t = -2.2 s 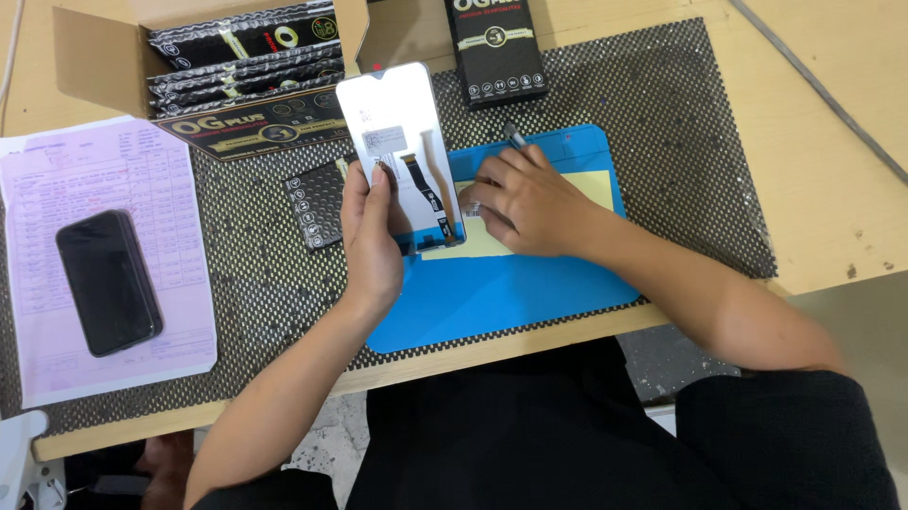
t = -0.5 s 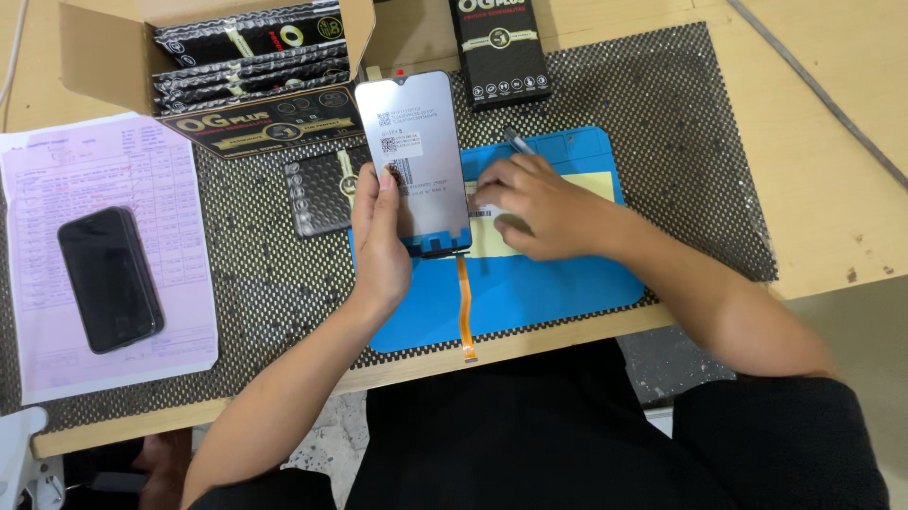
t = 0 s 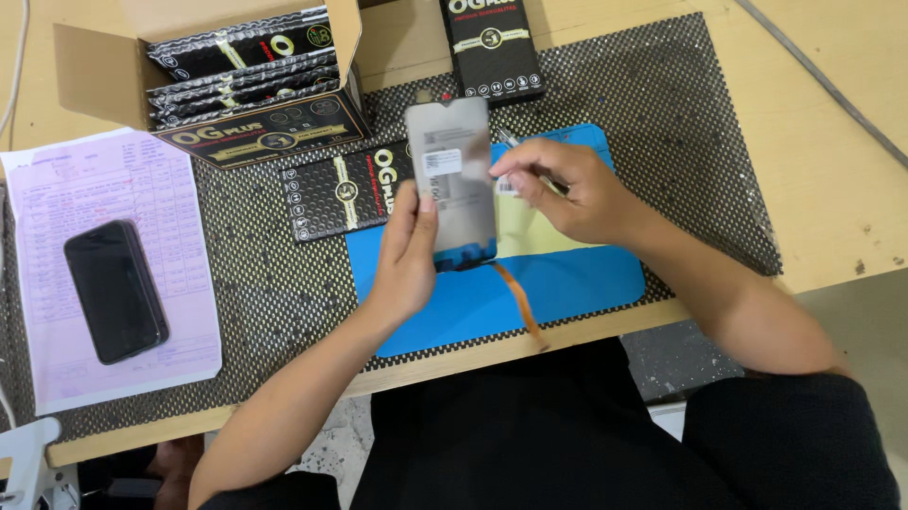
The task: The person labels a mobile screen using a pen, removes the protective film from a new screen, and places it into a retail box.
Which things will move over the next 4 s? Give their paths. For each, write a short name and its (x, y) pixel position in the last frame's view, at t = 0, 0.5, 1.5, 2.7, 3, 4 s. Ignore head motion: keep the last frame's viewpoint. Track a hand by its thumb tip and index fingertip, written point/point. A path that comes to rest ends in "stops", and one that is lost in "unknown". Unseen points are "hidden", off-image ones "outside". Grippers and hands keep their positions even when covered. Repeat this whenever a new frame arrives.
phone screen with silver back and flex cable: (453, 183) (498, 208) (455, 202) (475, 249) stops
ballpoint pen: (509, 140) (518, 147) (534, 159) (547, 207) (541, 208) (538, 208)
small white barcode sticker: (506, 184) (495, 209) (451, 205) (471, 251) stops
left hand: (421, 196)/(450, 193) (466, 228)/(492, 221) (416, 195)/(448, 199) (456, 266)/(434, 190) (464, 279)/(460, 214) (463, 281)/(457, 216)
right hand: (514, 179)/(494, 167) (494, 206)/(488, 162) (540, 203)/(567, 180) (482, 223)/(505, 229) stops

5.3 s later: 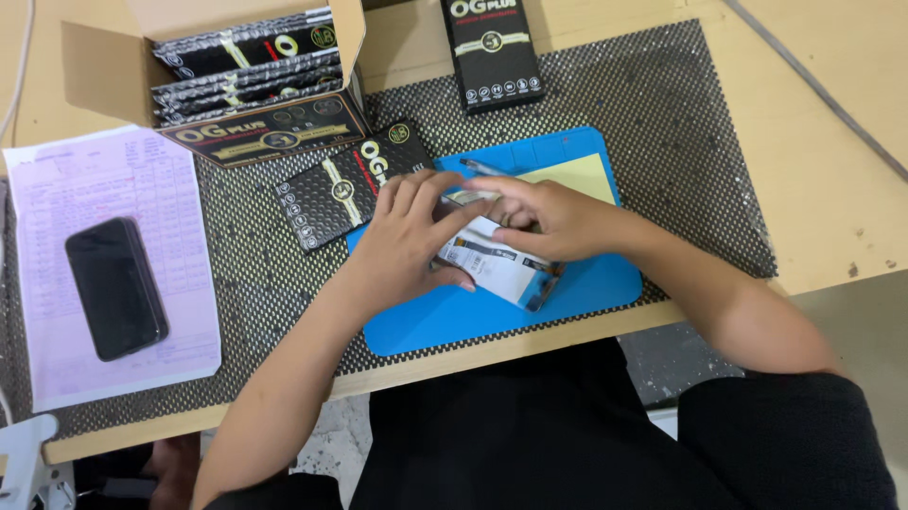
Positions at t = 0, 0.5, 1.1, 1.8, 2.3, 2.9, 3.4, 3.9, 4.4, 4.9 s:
phone screen with silver back and flex cable: (494, 255) (525, 164) (544, 78) hidden hidden hidden hidden hidden hidden hidden
black OG Plus retail box: (352, 184) (375, 193) (427, 205) (408, 200) (429, 204) (227, 70) (260, 74) (278, 69) (279, 79) hidden
black OG Plus retail box: (491, 42) (491, 42) (491, 42) (491, 42) (491, 42) (491, 42) (491, 42) (491, 42) (524, 39) (535, 21)
small white barcode sticker: hidden (519, 159) (546, 76) hidden hidden hidden hidden hidden hidden hidden
left hand: (467, 290)/(486, 203) (426, 225)/(380, 138) (479, 219)/(429, 153) (467, 221)/(412, 134) (422, 200)/(417, 147) (130, 107)/(139, 78) (300, 95)/(281, 56) (304, 89)/(257, 60) (294, 87)/(270, 69) (315, 103)/(250, 37)
right hand: (501, 232)/(468, 180) (541, 167)/(549, 69) (566, 112)/(629, 52) (496, 201)/(498, 147) (495, 201)/(502, 177) (517, 164)/(496, 154) (513, 147)/(508, 117) (510, 129)/(515, 69) (533, 104)/(572, 42) (541, 107)/(566, 57)

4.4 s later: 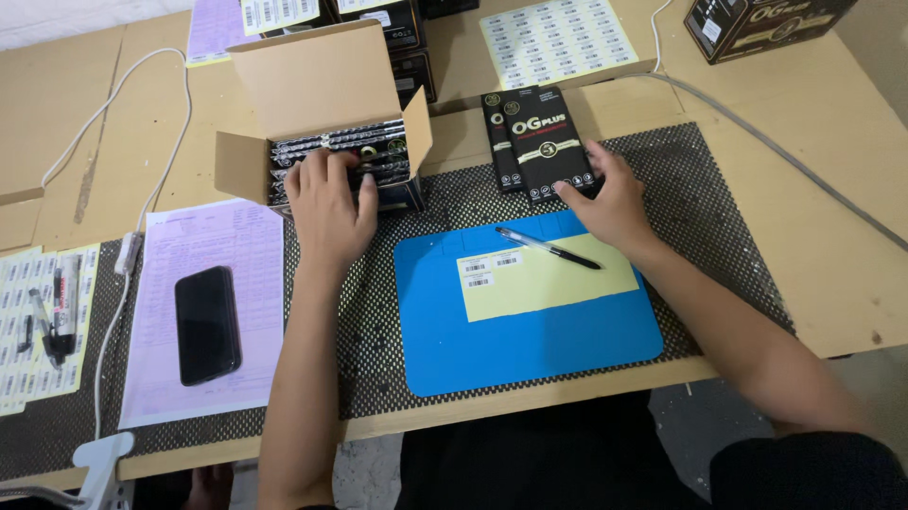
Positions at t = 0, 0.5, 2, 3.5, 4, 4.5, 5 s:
black OG Plus retail box: (548, 143) (554, 132) (492, 250) (496, 246) (496, 246) (497, 248) (507, 267)
left hand: (372, 176)/(356, 163) (388, 187)/(350, 143) (254, 257)/(218, 288) (217, 359)/(178, 342) (216, 359)/(192, 353) (467, 332)/(411, 253) (541, 324)/(497, 203)
right hand: (557, 190)/(588, 144) (563, 192)/(581, 156) (556, 253)/(549, 216) (553, 246)/(547, 210) (554, 245)/(545, 208) (555, 252)/(551, 220) (547, 283)/(538, 241)

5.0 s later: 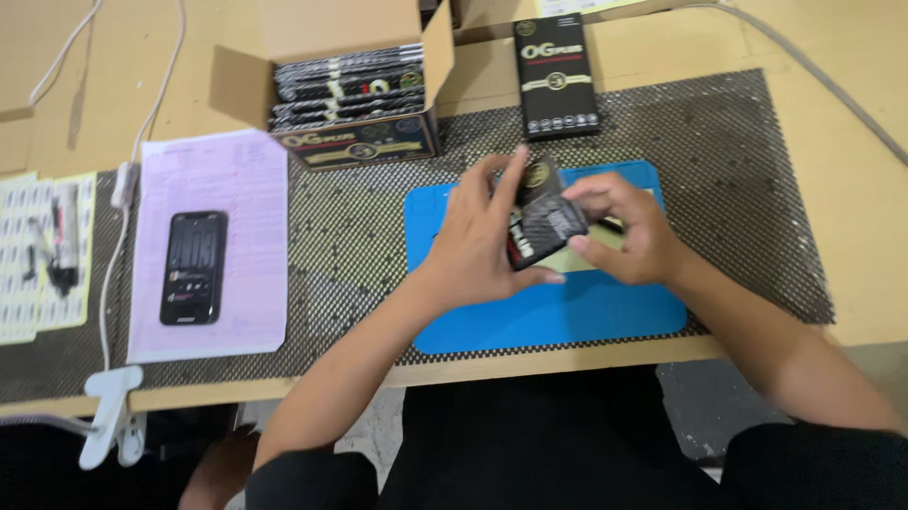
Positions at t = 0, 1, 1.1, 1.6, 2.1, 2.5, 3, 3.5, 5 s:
black OG Plus retail box: (528, 220) (436, 204) stops
phone screen with silver back and flex cable: hidden (619, 163) (584, 207) (520, 168) (566, 151) (576, 156) (577, 157) (592, 133) (529, 174)
left hand: (561, 285)/(525, 146) (529, 254)/(517, 153) (542, 236)/(546, 189) (527, 215)/(524, 186) (561, 258)/(568, 248) (553, 255)/(569, 271) (565, 266)/(576, 261) (568, 272)/(567, 246) (551, 248)/(583, 237)
right hand: (571, 241)/(566, 193) (687, 113)/(668, 121) (626, 152)/(620, 178) (570, 226)/(556, 238) (599, 214)/(587, 235) (610, 216)/(596, 240) (592, 229)/(576, 235) (608, 201)/(593, 210) (571, 217)/(549, 227)

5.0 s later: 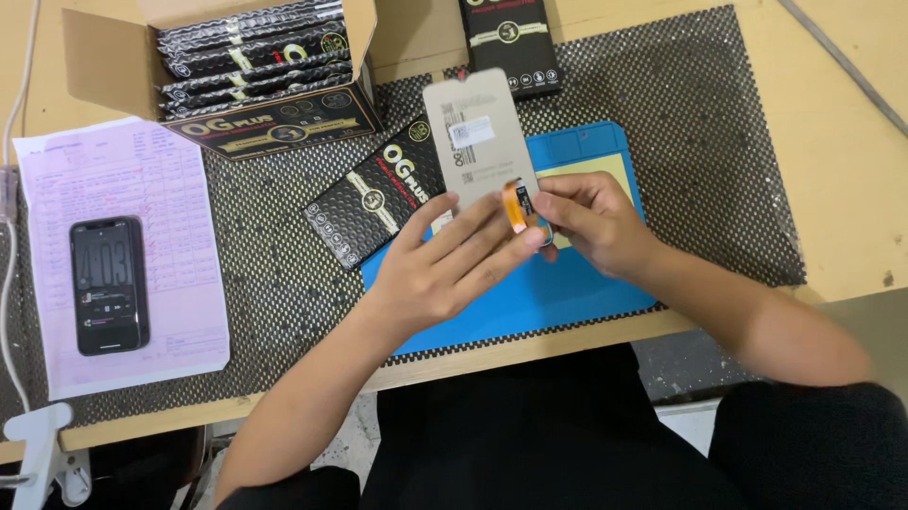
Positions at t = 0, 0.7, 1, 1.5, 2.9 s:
phone screen with silver back and flex cable: (482, 153) (497, 168) (493, 143) (498, 124) (423, 94)
clear printed protective film: hidden hidden hidden (498, 124) (552, 203)
left hand: (513, 239)/(548, 231) (489, 227)/(518, 225) (413, 192)/(432, 180) (452, 191)/(444, 164) (458, 217)/(411, 155)
right hand: (534, 197)/(511, 210) (524, 202)/(506, 218) (537, 167)/(541, 129) (587, 104)/(582, 88) (670, 151)/(666, 161)

